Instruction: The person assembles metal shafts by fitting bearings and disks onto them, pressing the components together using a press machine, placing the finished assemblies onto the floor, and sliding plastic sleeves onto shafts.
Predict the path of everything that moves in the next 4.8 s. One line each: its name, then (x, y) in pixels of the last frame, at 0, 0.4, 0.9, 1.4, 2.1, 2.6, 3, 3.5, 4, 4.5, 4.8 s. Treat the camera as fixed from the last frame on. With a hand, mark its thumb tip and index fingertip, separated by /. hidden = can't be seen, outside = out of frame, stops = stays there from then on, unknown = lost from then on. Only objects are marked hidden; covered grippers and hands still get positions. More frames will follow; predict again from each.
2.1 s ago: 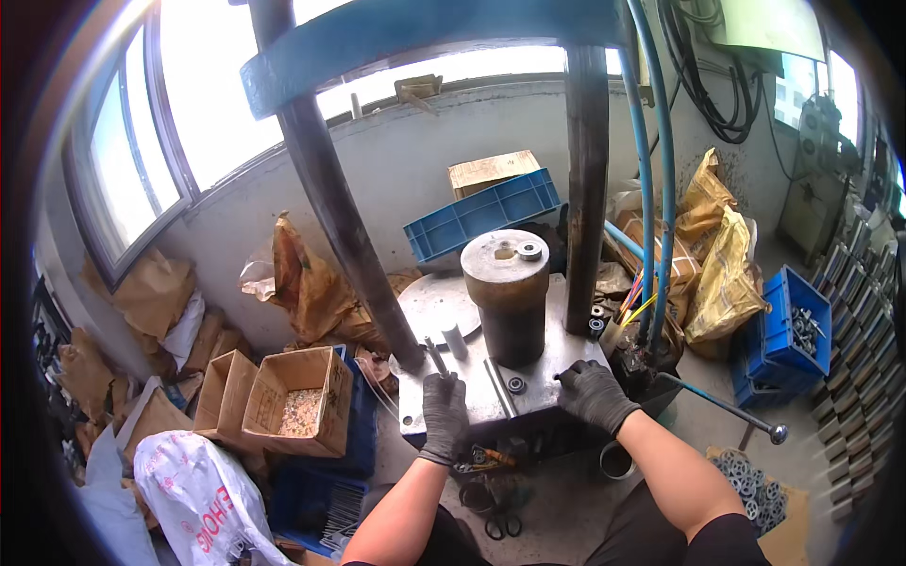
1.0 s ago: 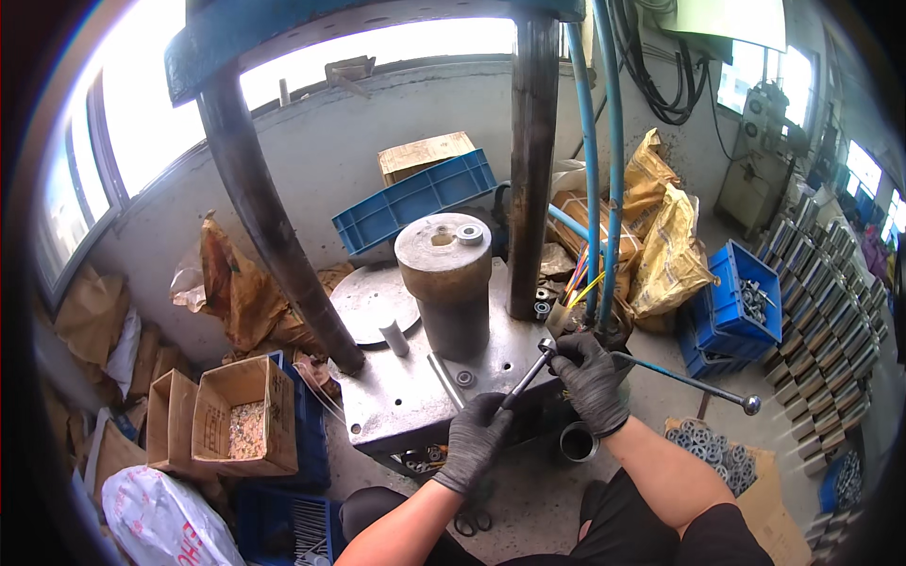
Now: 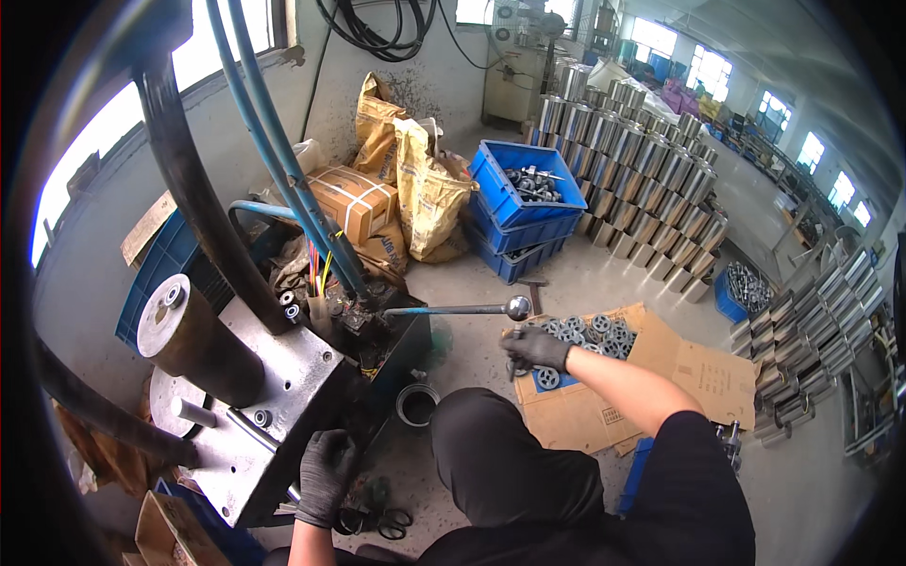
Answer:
steel shaft: (511, 361) (608, 392) (564, 380) (564, 373) (529, 378) (506, 368) (502, 391) (387, 357) (335, 464) (347, 463) (319, 458)
small ring bearing: hidden hidden hidden hidden hidden hidden hidden (383, 352) (319, 454) (328, 455) (295, 449)
spoked metal disk: hidden hidden hidden hidden hidden hidden (518, 407) (400, 380) (391, 484) (397, 481) (362, 469)
left hand: (350, 452)/(344, 438) (365, 481)/(361, 469) (387, 506)/(375, 498) (398, 506)/(392, 501) (397, 504)/(386, 489) (381, 521)/(379, 505) (392, 516)/(382, 505) (392, 451)/(372, 426) (366, 465)/(381, 460) (374, 463)/(386, 464) (328, 453)/(345, 451)
right hand: (501, 344)/(506, 353) (621, 375)/(617, 384) (572, 365)/(569, 368) (558, 361)/(559, 368) (525, 375)/(528, 369) (497, 374)/(509, 371) (491, 396)/(500, 401) (378, 373)/(385, 375) (415, 344)/(365, 353) (483, 309)/(472, 292) (464, 327)/(436, 288)

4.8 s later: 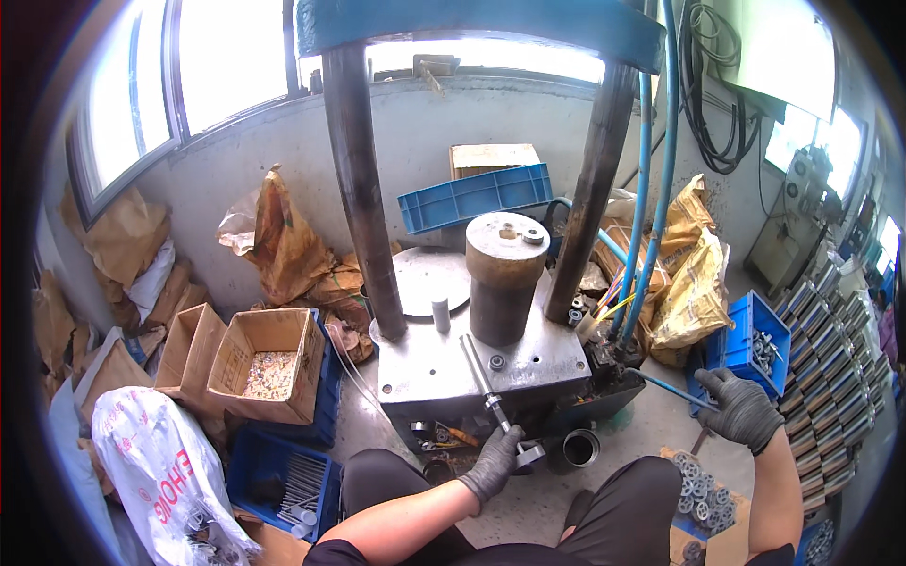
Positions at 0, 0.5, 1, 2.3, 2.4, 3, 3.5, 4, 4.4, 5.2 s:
steel shaft: (504, 422) (484, 395) (462, 201) (489, 198) (490, 201) (500, 196) (508, 194) stops
steel sleeve tube: (476, 365) (460, 326) (449, 129) (480, 137) (482, 139) (496, 136) (505, 134) stops
small ring bearing: (493, 400) (477, 378) (458, 180) (489, 183) (491, 184) (503, 183) stops
spoked metal disk: (527, 454) (500, 417) (472, 236) (495, 225) (497, 226) (510, 225) (513, 227) stops
blue press lever with ball knob: (689, 398) (680, 393) (680, 392) (681, 392) (682, 392) (670, 404) (669, 416) stops
left hand: (519, 424)/(525, 433) (502, 403)/(497, 394) (473, 210)/(474, 203) (505, 218)/(492, 220) (507, 218)/(493, 219) (511, 195)/(497, 170) (513, 177)/(509, 192) (521, 197)/(509, 182) stops
right hand: (701, 416)/(702, 380) (695, 411)/(702, 395) (694, 410)/(695, 395) (693, 413)/(692, 395) (694, 414)/(693, 395) (684, 457)/(681, 443) (678, 474)/(678, 467) (681, 470)/(681, 463) stops

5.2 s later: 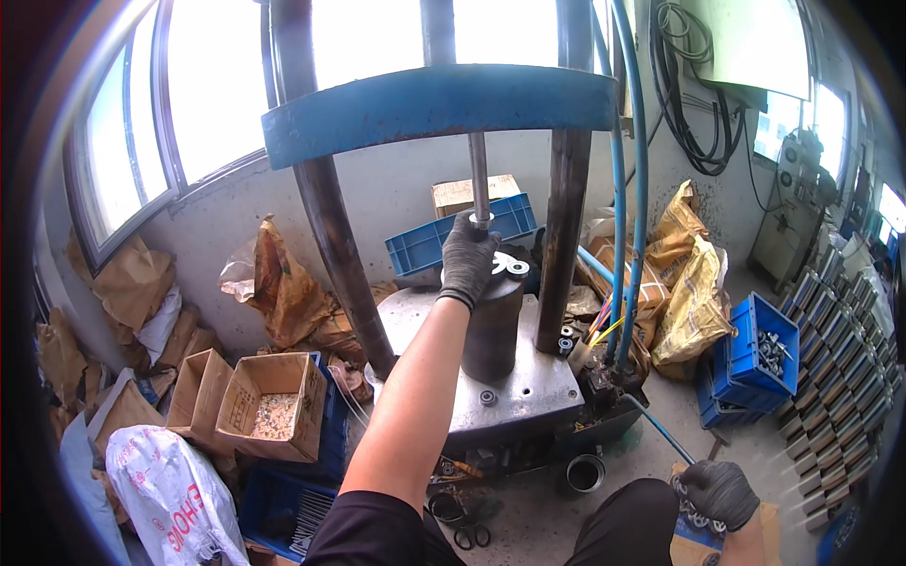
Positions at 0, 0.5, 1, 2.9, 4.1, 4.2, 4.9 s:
steel shaft: (483, 232) (482, 235) (478, 237) hidden hidden hidden (484, 257)
steel sleeve tube: (478, 173) (478, 179) (476, 178) (479, 189) (480, 193) stops
small ring bearing: (481, 218) (482, 225) (477, 226) hidden hidden hidden (483, 244)
blue press lever with ball knob: (668, 434) (680, 401) (675, 391) (671, 431) (675, 427) (674, 421) (681, 349)
left hand: (498, 237)/(484, 219) (494, 239)/(483, 222) (486, 229)/(473, 221) (491, 227)/(490, 229) (491, 229)/(490, 233) (490, 229)/(489, 232) (445, 215)/(455, 226)
right hand: (685, 486)/(687, 481) (723, 374)/(722, 367) (718, 355)/(715, 332) (689, 485)/(686, 475) (695, 472)/(691, 462) (702, 449)/(701, 437) (709, 271)/(708, 263)

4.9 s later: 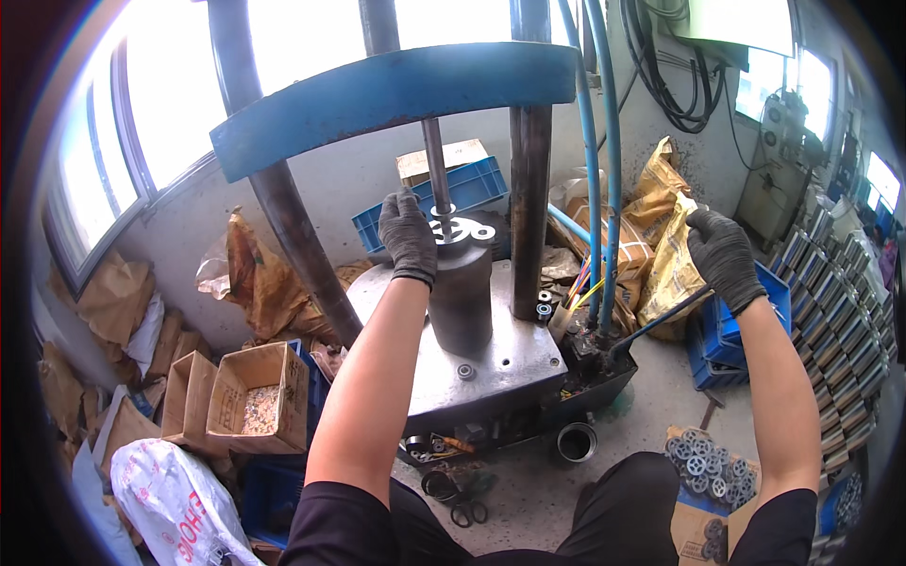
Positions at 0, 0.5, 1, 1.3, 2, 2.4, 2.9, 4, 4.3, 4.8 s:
steel sleeve tube: (436, 164) (436, 164) (436, 164) (436, 164) (436, 164) (436, 164) (443, 164) (337, 226) (343, 209) (365, 168)
small ring bearing: (443, 212) (443, 212) (443, 212) (443, 212) (443, 212) (443, 212) hidden (389, 222) (399, 212) (417, 195)
small ring bearing: (464, 371) (464, 371) hidden hidden hidden hidden hidden hidden hidden (474, 240)
spoked metal disk: (449, 229) (449, 229) (449, 229) (449, 229) (449, 229) (449, 229) (461, 230) (415, 221) (429, 220) (439, 206)
blue press lever with ball knob: (668, 313) (673, 317) (675, 344) (659, 384) (683, 387) stops
left hand: (409, 186)/(421, 197) (447, 321)/(440, 306) (487, 399)/(474, 372) (476, 398)/(480, 386) (505, 408)/(509, 387) (437, 232)/(424, 209) (452, 215)/(448, 209) (399, 206)/(377, 204) (414, 203)/(395, 198) (439, 193)/(418, 188)
right hand: (694, 230)/(693, 222) (700, 242)/(700, 236) (715, 294)/(717, 292) (684, 418)/(689, 408) (506, 431)/(505, 412) (526, 387)/(530, 373) (521, 360)/(525, 347) (472, 244)/(477, 230) (471, 240)/(476, 213) (501, 263)/(492, 246)

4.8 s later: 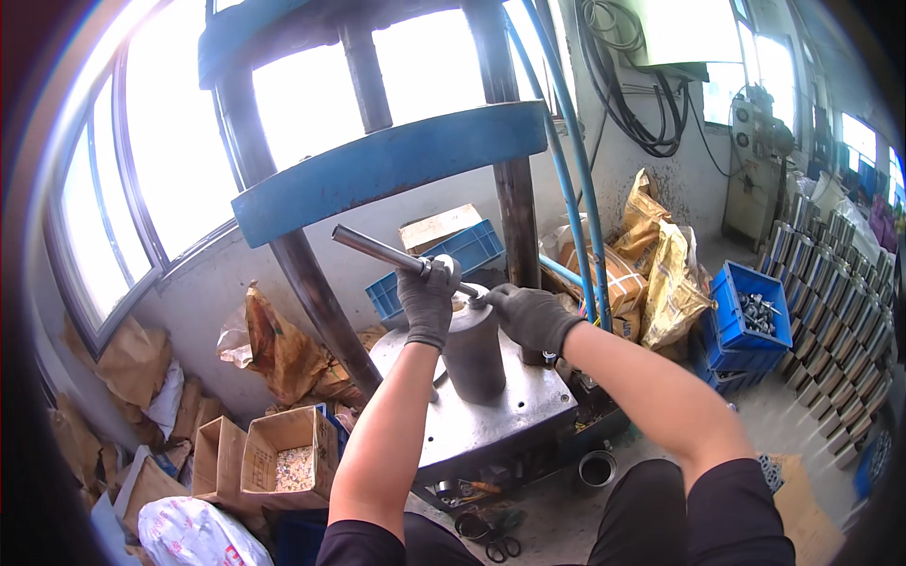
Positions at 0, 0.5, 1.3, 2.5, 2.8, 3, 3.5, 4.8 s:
steel sleeve tube: (378, 249) (380, 240) (389, 233) (448, 184) stops
spoked metal disk: (444, 275) (445, 272) (450, 270) (471, 250) stops
blue press lever with ball knob: (674, 397) (670, 396) (661, 331) (663, 355) (670, 390) (666, 395) (665, 418) (666, 383)
left hand: (443, 263)/(424, 261) (441, 258)/(426, 256) (443, 256)/(426, 254) (475, 241)/(461, 231) (470, 239)/(459, 232) (466, 239)/(458, 231) stops
right hand: (504, 318)/(495, 304) (703, 418)/(705, 411) (645, 260)/(653, 242) (667, 302)/(671, 291) (693, 388)/(689, 369) (689, 424)/(679, 412) (695, 476)/(695, 473) (694, 363)/(690, 353)

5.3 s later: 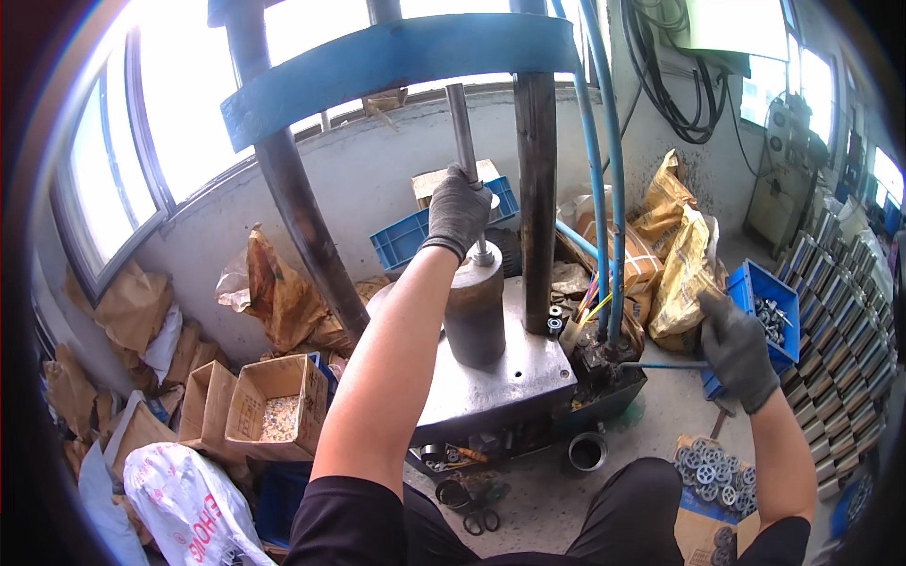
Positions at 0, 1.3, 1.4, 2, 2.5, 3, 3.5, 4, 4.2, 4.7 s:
steel shaft: (480, 241) (488, 242) (486, 242) (486, 241) (486, 243) (487, 242) (497, 336) (506, 434) (508, 423) (506, 463)
steel sleeve tube: (463, 133) (471, 131) (469, 132) (470, 132) (469, 133) (468, 133) (442, 183) (450, 372) (472, 379) (463, 375)
small ring bearing: hidden hidden hidden hidden hidden hidden hidden (480, 407) (492, 399) (496, 429)
small ring bearing: (483, 258) (489, 257) (488, 258) (488, 257) (487, 259) (490, 257) (509, 356) (527, 458) (525, 445) (515, 489)
spoked metal disk: (484, 205) (494, 205) (492, 206) (494, 205) (492, 208) (491, 205) (482, 225) (495, 419) (500, 409) (501, 446)
blue press lever with ball knob: (674, 365) (671, 403) (670, 402) (671, 403) (671, 403) (680, 326) (676, 325) (674, 371) (679, 386) (679, 386)
left hand: (480, 185)/(473, 183) (484, 186)/(478, 184) (485, 187)/(478, 184) (480, 187)/(478, 183) (486, 188)/(478, 184) (483, 188)/(476, 184) (487, 215)/(477, 206) (481, 398)/(493, 387) (480, 391)/(501, 388) (482, 403)/(503, 428)
right hand: (710, 331)/(702, 310) (694, 458)/(688, 446) (693, 459)/(688, 448) (694, 459)/(688, 447) (696, 444)/(692, 431) (696, 240)/(695, 233) (692, 239)/(694, 239) (709, 346)/(711, 338) (678, 421)/(679, 409) (556, 466)/(553, 461)

